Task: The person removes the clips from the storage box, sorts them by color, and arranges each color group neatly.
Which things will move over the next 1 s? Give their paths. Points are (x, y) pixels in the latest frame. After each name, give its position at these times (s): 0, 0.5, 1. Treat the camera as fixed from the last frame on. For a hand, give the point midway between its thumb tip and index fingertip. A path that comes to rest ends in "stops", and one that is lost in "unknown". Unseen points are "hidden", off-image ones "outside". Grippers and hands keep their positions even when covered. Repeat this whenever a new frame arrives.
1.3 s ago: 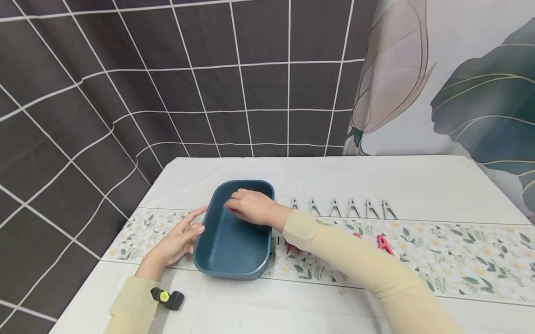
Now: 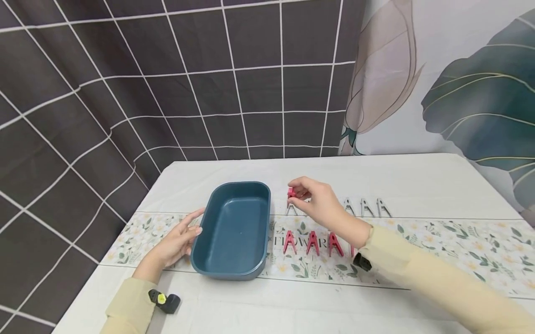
red plastic clip: (292, 194) (328, 206) (369, 217)
right hand: (292, 194) (333, 203) (371, 211)

